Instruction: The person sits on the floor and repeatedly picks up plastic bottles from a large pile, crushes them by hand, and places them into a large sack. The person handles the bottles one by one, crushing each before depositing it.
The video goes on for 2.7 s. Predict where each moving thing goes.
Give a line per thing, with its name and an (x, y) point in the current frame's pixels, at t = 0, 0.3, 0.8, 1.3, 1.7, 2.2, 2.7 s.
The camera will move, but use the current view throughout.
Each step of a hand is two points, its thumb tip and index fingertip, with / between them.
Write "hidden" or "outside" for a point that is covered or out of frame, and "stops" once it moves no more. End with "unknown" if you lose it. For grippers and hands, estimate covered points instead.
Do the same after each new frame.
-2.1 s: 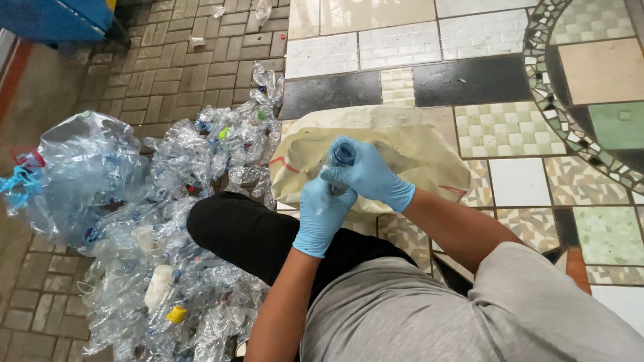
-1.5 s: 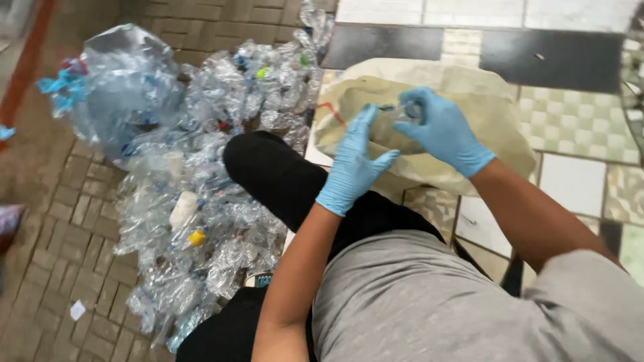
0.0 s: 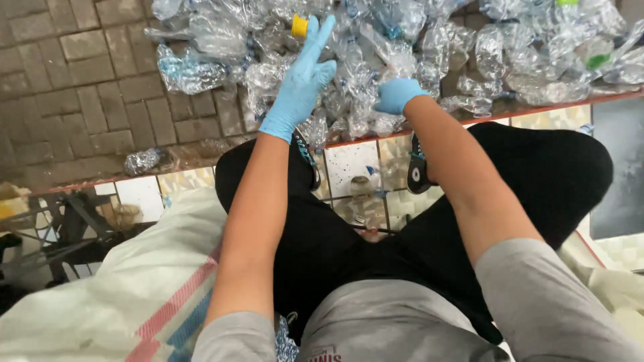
clear plastic cup: hidden (386, 159) (375, 165) (392, 68) (596, 95) outside outside
left hand: (336, 65)/(332, 20) (345, 64)/(328, 20) (355, 85)/(346, 35) (358, 90)/(351, 57) (354, 103)/(348, 83) (360, 95)/(355, 89) (393, 100)/(387, 92)
right hand: (380, 106)/(389, 100) (372, 141)/(383, 132) (366, 157)/(380, 146) (395, 70)/(401, 60) (609, 88)/(629, 45) outside outside

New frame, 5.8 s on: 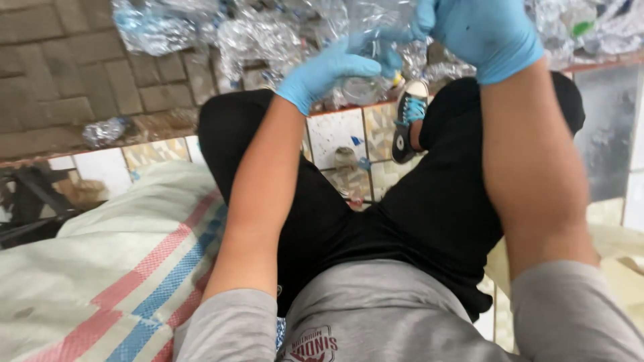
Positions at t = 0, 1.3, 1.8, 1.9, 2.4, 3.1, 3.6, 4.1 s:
crumpled clear plastic bottle: (374, 40) (398, 60) (401, 85) (404, 70) (383, 68) (395, 73) (371, 19) (364, 20)
left hand: (372, 71)/(406, 31) (418, 92)/(416, 80) (413, 105)/(414, 114) (420, 92)/(422, 86) (408, 93)/(390, 112) (404, 103)/(392, 126) (392, 56)/(386, 51) (372, 34)/(375, 33)

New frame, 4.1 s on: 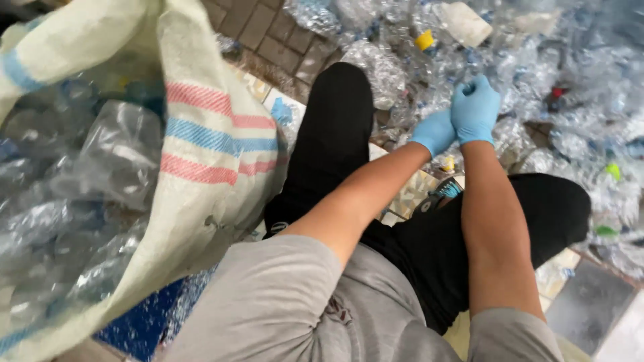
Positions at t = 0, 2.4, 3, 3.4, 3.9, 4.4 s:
small clear bottle with blue neck ring: hidden hidden (493, 153) (493, 140) (522, 166) (501, 197)
right hand: (464, 85)/(469, 93) (510, 171)/(512, 164) (466, 167)/(471, 162) (483, 155)/(486, 149) (559, 160)/(534, 148) (501, 177)/(499, 157)

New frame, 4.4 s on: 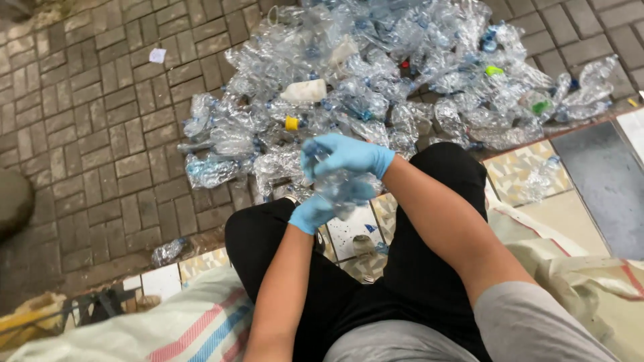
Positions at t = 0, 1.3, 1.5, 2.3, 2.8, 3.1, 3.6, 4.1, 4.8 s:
small clear bottle with blue neck ring: (340, 183) (348, 173) (352, 174) (324, 167) (320, 171) (320, 165) (318, 153) (318, 165) (316, 158)
left hand: (327, 199)/(351, 175) (339, 188)/(357, 170) (330, 184)/(356, 166) (304, 161)/(317, 153) (299, 168)/(322, 161) (304, 166)/(314, 157) (315, 165)/(306, 156) (327, 168)/(308, 143) (318, 157)/(309, 147)
right hand: (313, 178)/(301, 165) (351, 154)/(316, 154) (348, 148)/(334, 144) (314, 178)/(307, 155) (319, 198)/(304, 158) (318, 185)/(307, 151) (313, 183)/(314, 115) (321, 186)/(304, 144) (316, 171)/(306, 143)

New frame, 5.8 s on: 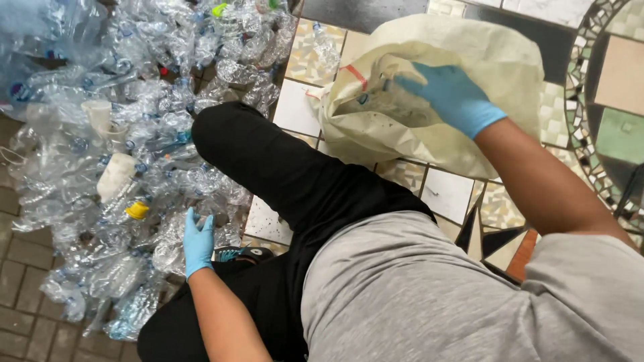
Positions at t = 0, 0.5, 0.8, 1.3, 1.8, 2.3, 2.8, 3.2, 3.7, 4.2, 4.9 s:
clear ribbed bottle with blue neck ring: hidden hidden hidden hidden hidden (80, 226) (105, 229) outside outside outside outside
left hand: (210, 218)/(192, 208) (201, 221)/(187, 209) (201, 225)/(187, 215) (115, 250)/(95, 230) (108, 239)/(70, 231) (134, 268)/(104, 262) (148, 243)/(134, 240) (120, 204)/(102, 208) (85, 236)/(77, 216) (142, 209)/(155, 190) (131, 206)/(139, 201)
right hand: (433, 91)/(394, 76) (416, 111)/(401, 82) (387, 132)/(358, 94) (216, 140)/(186, 129) (185, 166)/(186, 157) (234, 190)/(209, 164) (204, 210)/(206, 190) (127, 221)/(73, 194) (69, 214)/(33, 197) (61, 187)/(72, 198) (54, 215)/(63, 220)

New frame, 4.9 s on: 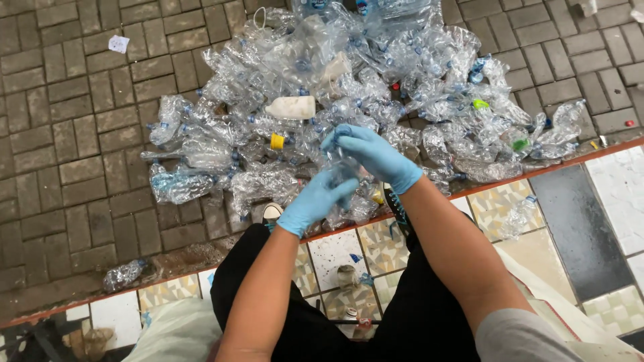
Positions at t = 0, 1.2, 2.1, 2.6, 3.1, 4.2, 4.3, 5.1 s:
clear ribbed bottle with blue neck ring: (343, 166) (352, 164) (352, 166) (345, 170) (422, 188) outside outside outside
left hand: (360, 181)/(360, 180) (364, 187)/(354, 184) (371, 188)/(366, 182) (364, 185)/(354, 183) (393, 203)/(389, 162) (323, 182)/(325, 176) (323, 182)/(324, 177) (319, 182)/(320, 178)
right hand: (335, 141)/(328, 145) (336, 140)/(339, 145) (329, 138)/(335, 152) (333, 140)/(336, 151) (446, 146)/(438, 157) outside outside outside

